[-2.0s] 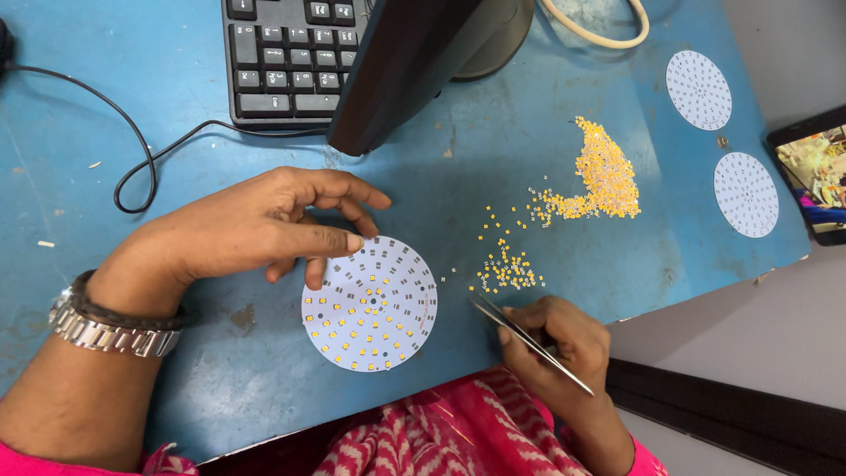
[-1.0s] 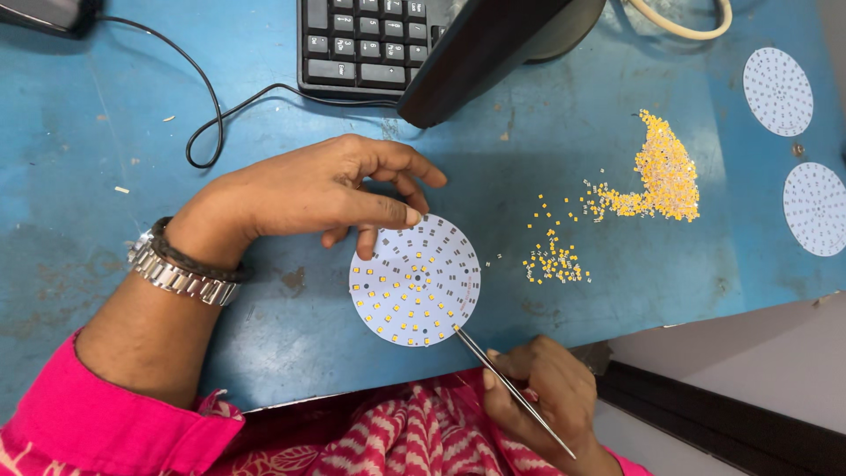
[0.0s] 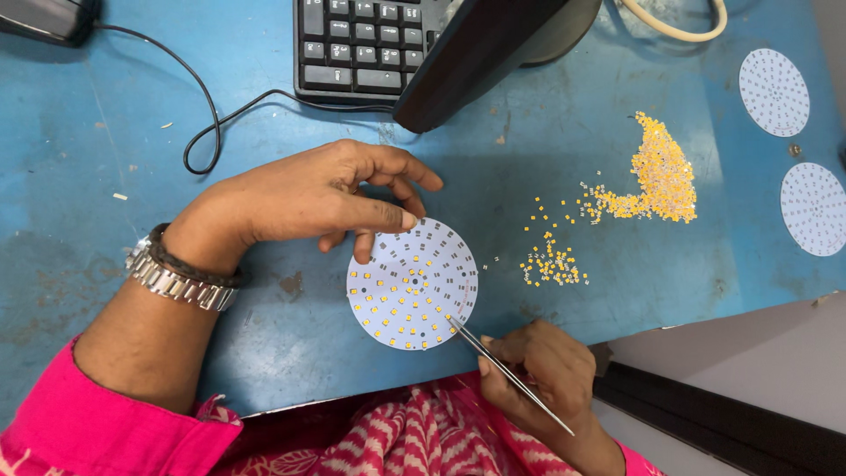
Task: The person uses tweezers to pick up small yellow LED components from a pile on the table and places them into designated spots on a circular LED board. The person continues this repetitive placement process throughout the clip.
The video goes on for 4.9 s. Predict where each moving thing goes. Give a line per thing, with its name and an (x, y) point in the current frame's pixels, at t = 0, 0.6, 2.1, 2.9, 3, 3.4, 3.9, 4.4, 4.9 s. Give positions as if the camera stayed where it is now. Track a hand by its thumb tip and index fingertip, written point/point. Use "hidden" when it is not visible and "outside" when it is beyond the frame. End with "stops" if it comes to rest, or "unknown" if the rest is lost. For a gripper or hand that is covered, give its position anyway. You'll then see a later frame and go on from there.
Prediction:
metal tweezers: (512, 376) (592, 351) (521, 360) (528, 355) (530, 355) (561, 358) (548, 373) (611, 335) (604, 337)
round white board with yellow LEDs: (412, 283) (410, 288) (397, 292) (405, 287) (410, 288) (430, 283) stops
left hand: (402, 223)/(437, 185) (399, 231)/(434, 192) (376, 233)/(409, 198) (388, 229)/(420, 195) (395, 230)/(435, 194) (427, 223)/(461, 187) (428, 223)/(462, 187) (422, 228)/(459, 189) (418, 231)/(457, 192)
right hand: (478, 353)/(497, 352) (566, 325)/(585, 330) (495, 351)/(508, 343) (501, 343)/(518, 339) (504, 345)/(521, 341) (525, 339)/(546, 339) (512, 356)/(535, 358) (580, 310)/(593, 309) (571, 318)/(593, 316)

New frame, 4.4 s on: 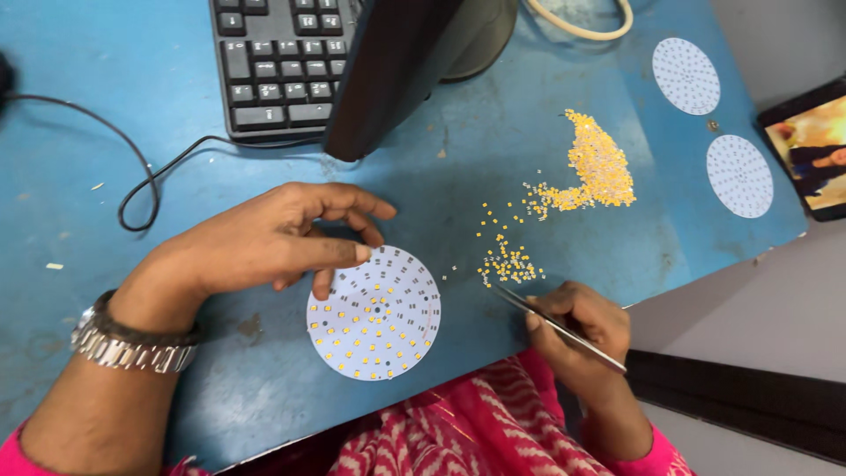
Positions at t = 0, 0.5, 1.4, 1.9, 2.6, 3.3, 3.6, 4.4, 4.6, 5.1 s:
metal tweezers: (559, 328) (554, 331) (514, 354) (550, 311) (552, 312) (553, 311) (552, 312) (529, 333) (525, 317) (531, 329)
right hand: (528, 309)/(540, 306) (522, 318)/(541, 313) (481, 352)/(492, 339) (521, 298)/(532, 292) (518, 300)/(528, 290) (524, 299)/(532, 294) (523, 300)/(532, 293) (498, 331)/(511, 320) (498, 322)/(504, 307) (500, 328)/(513, 318)

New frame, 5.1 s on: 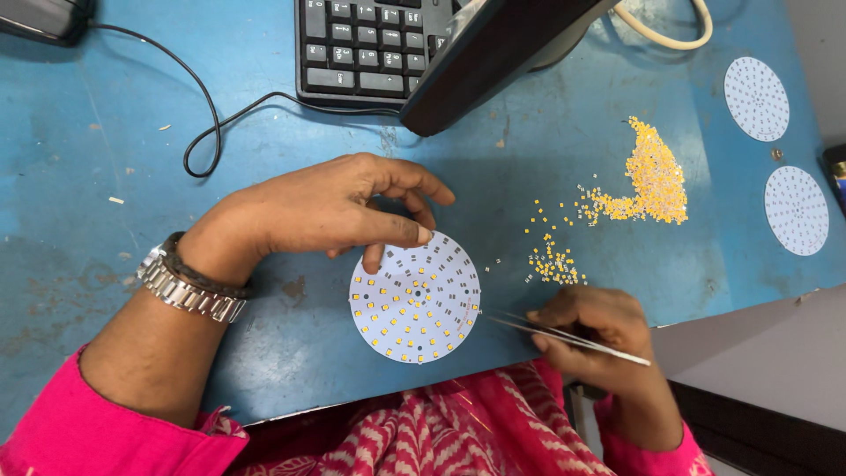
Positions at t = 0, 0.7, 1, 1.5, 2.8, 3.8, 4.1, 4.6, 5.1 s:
metal tweezers: (564, 337) (574, 338) (595, 314) (589, 315) (575, 342) (596, 311) (593, 311) (544, 340) (518, 352)
right hand: (532, 332)/(546, 323) (541, 322)/(554, 317) (562, 295)/(571, 295) (559, 298)/(568, 293) (541, 325)/(553, 323) (562, 291)/(569, 285) (558, 288)/(566, 280) (511, 328)/(523, 322) (487, 347)/(503, 335)

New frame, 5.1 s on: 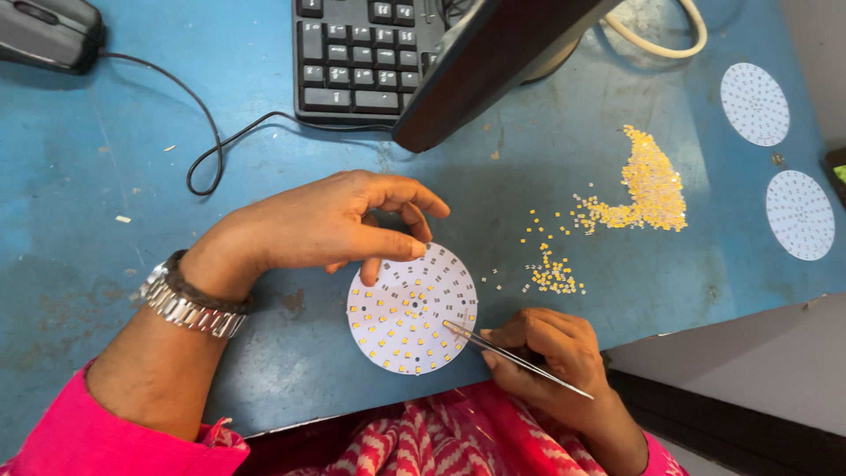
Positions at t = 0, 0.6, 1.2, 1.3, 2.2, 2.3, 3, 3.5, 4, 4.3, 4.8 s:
metal tweezers: (520, 361) (596, 336) (584, 336) (587, 334) (536, 345) (523, 348) (539, 349) (585, 357) (593, 332) stops
left hand: (416, 253)/(445, 215) (412, 257)/(438, 218) (412, 259)/(439, 218) (412, 259)/(439, 218) (421, 255)/(449, 217) (421, 255)/(449, 216) (424, 255)/(452, 218) (395, 244)/(419, 202) (400, 244)/(420, 203) (398, 246)/(421, 202) (405, 247)/(422, 204)
right hand: (489, 357)/(504, 343) (563, 312)/(574, 307) (554, 315)/(566, 310) (558, 314)/(569, 304) (503, 339)/(514, 326) (491, 343)/(507, 334) (505, 348)/(519, 336) (557, 346)/(570, 340) (561, 319)/(572, 307) (556, 319)/(566, 303) (556, 319)/(565, 301)

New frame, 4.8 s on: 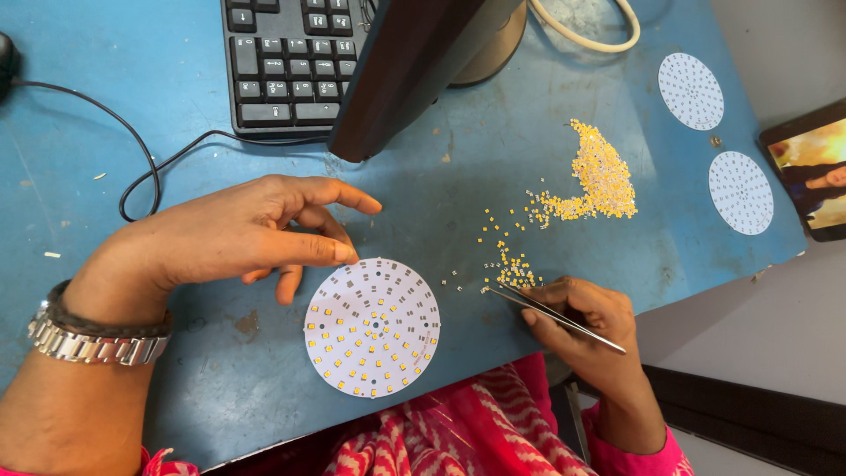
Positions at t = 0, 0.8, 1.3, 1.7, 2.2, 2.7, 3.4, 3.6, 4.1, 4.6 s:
metal tweezers: (558, 319) (503, 356) (512, 360) (479, 409) (476, 402) (509, 386) (555, 338) (550, 337) (549, 341) (496, 357)
left hand: (361, 254)/(380, 209) (370, 255)/(398, 212) (371, 255)/(399, 212) (371, 256)/(399, 214) (371, 256)/(399, 213) (369, 262)/(397, 217) (365, 269)/(393, 223) (366, 270)/(394, 223) (371, 263)/(406, 216) (383, 272)/(414, 228)
right hand: (526, 311)/(533, 293) (471, 353)/(486, 343) (475, 360)/(492, 347) (453, 390)/(461, 381) (450, 380)/(459, 373) (473, 371)/(489, 364) (526, 313)/(541, 316) (525, 314)/(541, 319) (518, 318)/(530, 319) (464, 355)/(471, 339)

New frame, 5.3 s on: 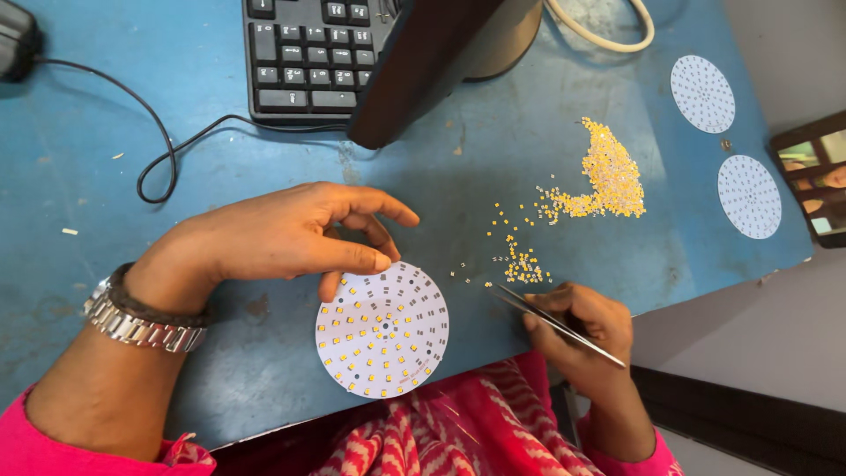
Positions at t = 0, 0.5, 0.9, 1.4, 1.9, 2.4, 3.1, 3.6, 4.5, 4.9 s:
metal tweezers: (559, 327) (546, 339) (546, 339) (504, 350) (619, 300) (546, 351) (538, 356) (542, 346) (544, 353) (521, 340)
right hand: (527, 315)/(539, 306) (518, 332)/(531, 319) (515, 333)/(531, 322) (472, 354)/(476, 336) (595, 270)/(603, 275) (516, 332)/(531, 325) (507, 344)/(524, 333) (511, 330)/(529, 323) (507, 344)/(524, 336) (493, 349)/(502, 332)

